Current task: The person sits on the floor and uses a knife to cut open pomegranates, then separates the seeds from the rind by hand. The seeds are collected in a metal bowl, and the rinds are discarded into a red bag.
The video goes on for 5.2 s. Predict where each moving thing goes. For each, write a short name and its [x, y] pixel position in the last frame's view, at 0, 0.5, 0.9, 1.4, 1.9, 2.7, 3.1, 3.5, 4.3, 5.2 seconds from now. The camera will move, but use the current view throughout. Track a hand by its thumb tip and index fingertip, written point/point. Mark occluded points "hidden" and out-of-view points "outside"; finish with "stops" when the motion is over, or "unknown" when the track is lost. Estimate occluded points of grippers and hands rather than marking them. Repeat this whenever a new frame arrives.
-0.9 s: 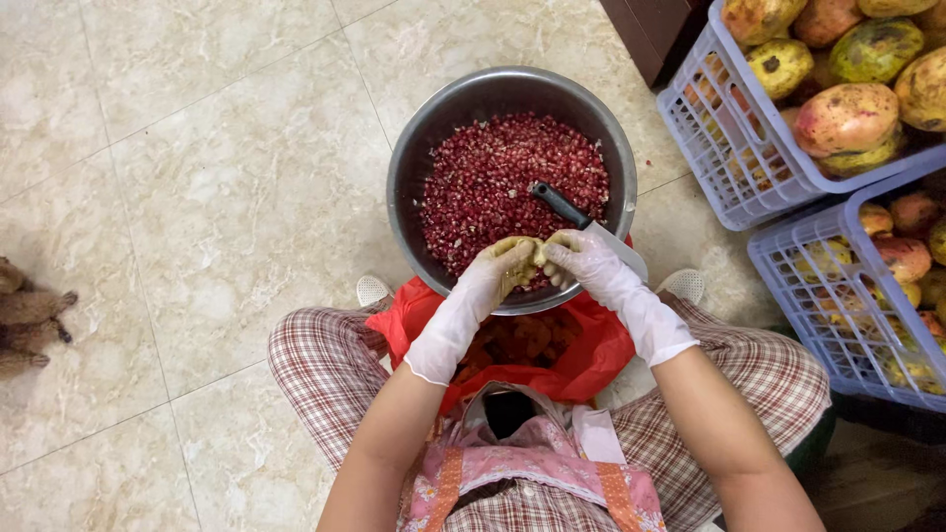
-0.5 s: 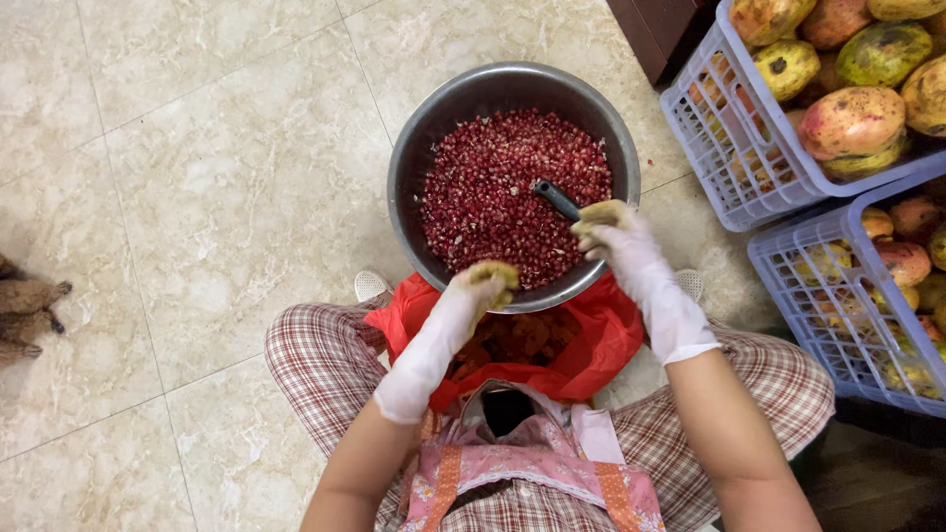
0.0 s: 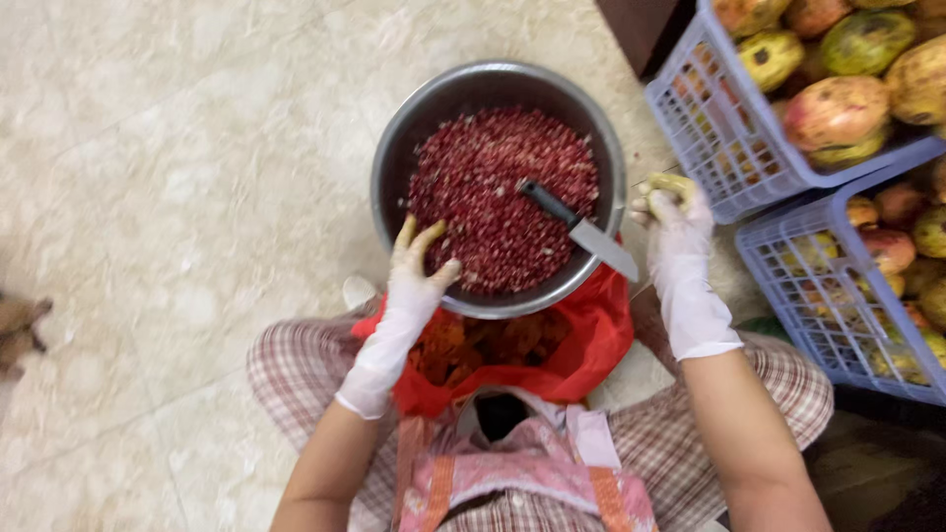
black-handled knife: [579, 229] [579, 229] [579, 229] [579, 229] [579, 229] [579, 229] [579, 229] [579, 229] [556, 235] [866, 232]
left hand: [455, 264]/[438, 226] [437, 299]/[425, 261] [425, 337]/[426, 327] [451, 282]/[448, 269] [494, 215]/[489, 215] [510, 193]/[507, 186] [475, 177]/[472, 174] [451, 269]/[463, 269] [466, 351]/[472, 316] [487, 348]/[490, 319]
right hand: [650, 191]/[654, 177] [630, 206]/[641, 198] [636, 190]/[649, 182] [633, 163]/[642, 160] [569, 231]/[558, 197] [573, 203]/[557, 204] [502, 357]/[478, 338] [523, 237]/[532, 207] [550, 238]/[551, 191] [853, 199]/[851, 203]

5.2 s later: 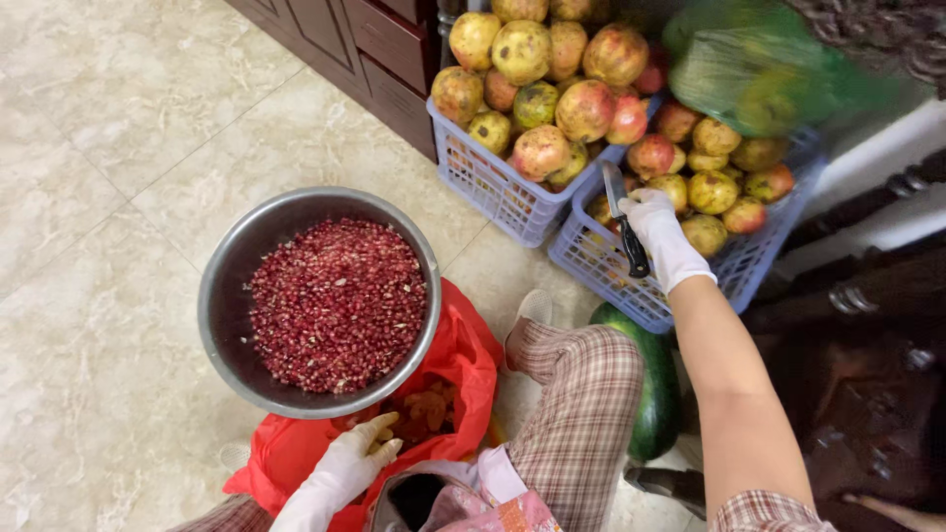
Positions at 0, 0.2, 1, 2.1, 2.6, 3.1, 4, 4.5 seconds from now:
metal bowl of pomegranate seeds: [319, 301] [319, 301] [319, 301] [319, 301] [319, 301] [319, 301] [361, 305] outside
black-handled knife: [624, 219] [605, 215] [594, 221] [594, 221] [594, 221] [594, 221] [594, 221] hidden
left hand: [398, 444]/[393, 415] [393, 441]/[387, 415] [317, 368]/[311, 351] [317, 367]/[312, 352] [315, 367]/[310, 352] [295, 367]/[290, 353] [303, 382]/[298, 375] outside
right hand: [615, 198]/[617, 201] [598, 196]/[609, 193] [380, 283]/[376, 278] [391, 314]/[388, 307] [390, 315]/[388, 309] [424, 400]/[423, 401] [498, 266]/[500, 269] [101, 246]/[107, 230]

